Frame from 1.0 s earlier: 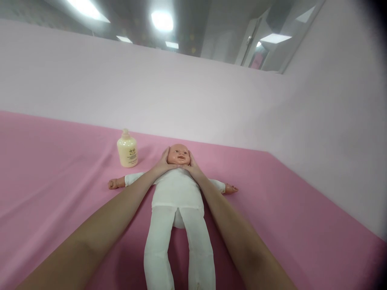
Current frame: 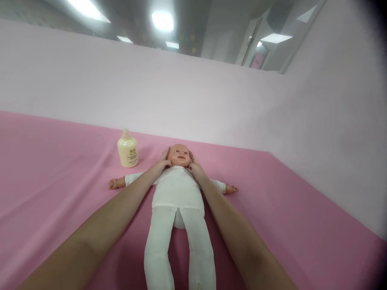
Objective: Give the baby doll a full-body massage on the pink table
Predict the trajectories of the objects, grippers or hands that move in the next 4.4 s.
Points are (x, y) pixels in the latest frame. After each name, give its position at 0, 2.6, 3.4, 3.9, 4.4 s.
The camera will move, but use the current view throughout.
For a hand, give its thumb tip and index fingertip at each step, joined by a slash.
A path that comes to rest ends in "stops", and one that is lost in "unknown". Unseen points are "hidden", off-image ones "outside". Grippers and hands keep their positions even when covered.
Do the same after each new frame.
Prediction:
left hand: (173, 163)/(169, 147) (174, 153)/(175, 146) (171, 165)/(169, 146) (172, 154)/(170, 147) (173, 151)/(171, 146)
right hand: (185, 165)/(187, 148) (188, 152)/(182, 149) (184, 167)/(188, 149) (186, 162)/(188, 149) (189, 153)/(186, 149)

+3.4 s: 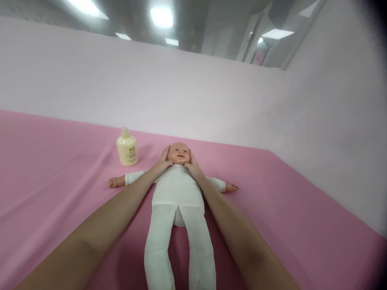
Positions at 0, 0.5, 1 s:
left hand: (171, 163)/(169, 145) (172, 152)/(170, 146) (173, 149)/(171, 145)
right hand: (184, 165)/(188, 147) (186, 160)/(188, 148) (189, 151)/(186, 147)

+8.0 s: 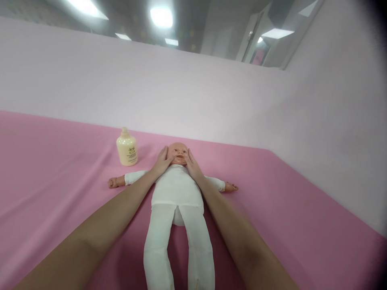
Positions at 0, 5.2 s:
left hand: (174, 152)/(169, 145) (174, 143)/(182, 148)

